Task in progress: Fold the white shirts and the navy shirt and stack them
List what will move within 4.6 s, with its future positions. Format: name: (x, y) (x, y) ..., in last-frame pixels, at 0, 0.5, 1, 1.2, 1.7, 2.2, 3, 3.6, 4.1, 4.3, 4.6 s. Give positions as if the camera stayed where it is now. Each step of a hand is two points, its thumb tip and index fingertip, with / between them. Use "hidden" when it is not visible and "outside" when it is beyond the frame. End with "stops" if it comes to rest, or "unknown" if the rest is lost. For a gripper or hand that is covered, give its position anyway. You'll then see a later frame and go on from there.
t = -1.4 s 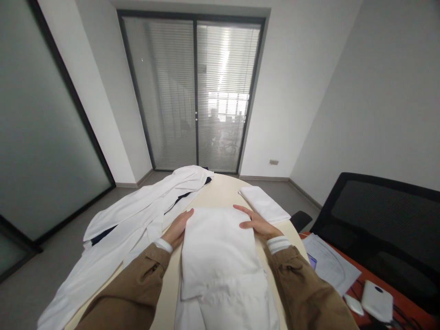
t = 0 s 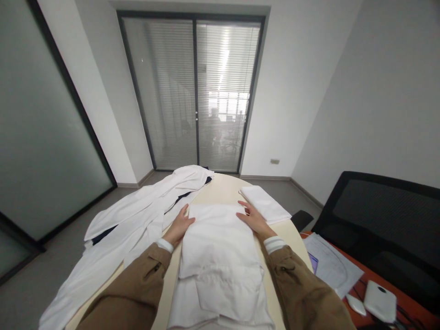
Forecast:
white shirt: (220, 258) (218, 247) (216, 241) (216, 231) (213, 233) (213, 234) (217, 227) (216, 229) (216, 231) (216, 227) (217, 228)
left hand: (201, 216)/(189, 205) (199, 228)/(199, 213) (198, 233)/(197, 216) (198, 221)/(197, 210) (194, 222)/(191, 215) (196, 228)/(187, 219) (196, 226)/(189, 210) (193, 237)/(195, 232) (192, 253)/(191, 245) (194, 254)/(195, 237) (194, 237)/(192, 222)
right hand: (237, 213)/(238, 203) (235, 217)/(233, 212) (238, 220)/(237, 216) (239, 213)/(238, 208) (235, 237)/(232, 229) (238, 247)/(228, 227) (235, 236)/(232, 219) (241, 252)/(232, 233) (237, 251)/(230, 239) (236, 243)/(231, 230) (237, 239)/(233, 225)

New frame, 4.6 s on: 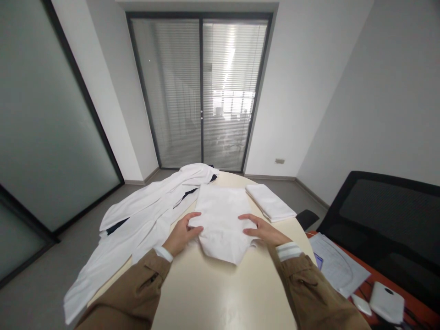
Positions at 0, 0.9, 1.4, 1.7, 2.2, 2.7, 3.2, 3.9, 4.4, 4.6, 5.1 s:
white shirt: (224, 222) (225, 217) (225, 217) (224, 216) (224, 216) (222, 217) (222, 220) (221, 232) (220, 238) (221, 245) (227, 240)
left hand: (203, 229)/(200, 216) (209, 227)/(200, 208) (208, 225)/(206, 211) (199, 235)/(204, 230) (198, 239)/(201, 238) (206, 242)/(208, 239) (214, 250)/(208, 250) (220, 257)/(228, 237) (224, 227)/(223, 224) (218, 207)/(215, 198) (209, 209)/(202, 201)
right hand: (243, 232)/(239, 220) (246, 231)/(242, 205) (245, 219)/(246, 211) (243, 235)/(248, 229) (246, 250)/(248, 243) (232, 245)/(227, 236) (235, 252)/(224, 245) (213, 216)/(213, 204) (212, 224)/(214, 206) (216, 221)/(218, 205) (247, 202)/(243, 196)

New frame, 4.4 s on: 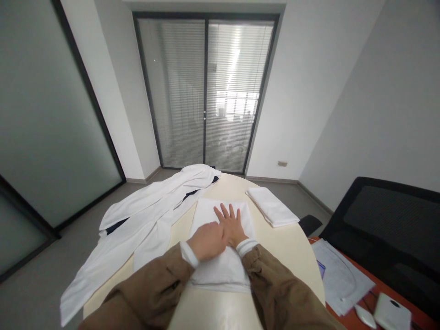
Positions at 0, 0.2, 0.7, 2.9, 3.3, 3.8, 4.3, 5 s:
white shirt: (221, 242) (222, 249) (228, 245) (223, 252) (225, 256) (224, 258) (224, 253) (227, 235)
left hand: (226, 231)/(224, 228) (219, 210)/(217, 200) (210, 212)/(204, 203) (202, 201)/(199, 195) (221, 224)/(221, 209) (215, 221)/(209, 208) (205, 213)/(199, 205) (208, 223)/(209, 207)
right hand: (213, 227)/(215, 208) (218, 224)/(220, 208) (250, 206)/(246, 199) (247, 203)/(244, 199) (228, 222)/(229, 209) (232, 216)/(241, 207) (246, 207)/(249, 200) (245, 215)/(245, 200)

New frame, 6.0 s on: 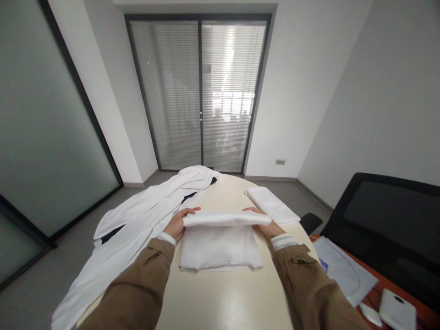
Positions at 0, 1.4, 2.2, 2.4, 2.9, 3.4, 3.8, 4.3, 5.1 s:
white shirt: (222, 237) (228, 234) (223, 235) (223, 235) (225, 234) (227, 224) (225, 222) (261, 188) (274, 200)
left hand: (197, 217)/(194, 213) (227, 249)/(225, 223) (219, 236)/(211, 220) (220, 234)/(210, 217) (208, 223)/(198, 211) (203, 214)/(199, 207) (201, 216)/(196, 207) (208, 228)/(206, 217) (208, 231)/(207, 219)
right hand: (247, 218)/(243, 212) (247, 212)/(242, 210) (227, 221)/(230, 213) (232, 218)/(236, 210) (245, 211)/(246, 204) (251, 206)/(255, 196) (244, 219)/(241, 208) (276, 198)/(282, 193) (284, 207)/(308, 210)

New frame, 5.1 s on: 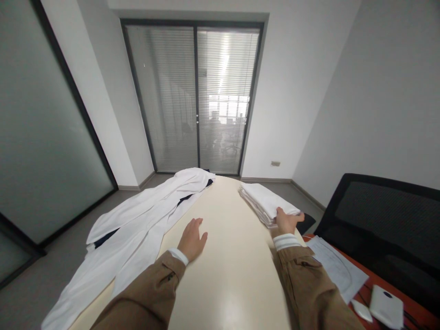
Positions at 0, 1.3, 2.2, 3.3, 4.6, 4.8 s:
white shirt: (138, 225) (138, 224) (180, 229) (214, 247) (223, 255) (222, 255)
left hand: (204, 232)/(202, 221) (165, 206)/(164, 199) (208, 222)/(210, 204) (201, 229)/(201, 223) (215, 226)/(214, 222) (209, 213)/(210, 212)
right hand: (278, 208)/(300, 210) (254, 206)/(258, 199) (254, 208)/(255, 199) (231, 220)/(231, 203) (242, 208)/(235, 206) (237, 213)/(236, 202)

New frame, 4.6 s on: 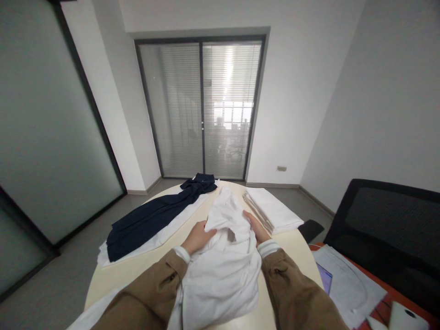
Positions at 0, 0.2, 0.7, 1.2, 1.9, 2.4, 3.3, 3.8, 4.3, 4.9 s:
white shirt: (223, 257) (221, 256) (228, 263) (224, 250) (217, 243) (211, 241) (211, 243) (226, 234) (227, 241) (230, 244)
left hand: (216, 229)/(216, 226) (211, 217)/(212, 216) (234, 245)/(238, 241) (207, 228)/(198, 221) (180, 209)/(179, 214) (186, 214)/(182, 211) (198, 229)/(200, 226) (176, 214)/(177, 213) (206, 245)/(214, 252) (222, 248)/(207, 216)
right hand: (243, 212)/(237, 210) (237, 217)/(237, 206) (235, 217)/(232, 219) (261, 205)/(249, 202) (260, 204)/(257, 203) unknown

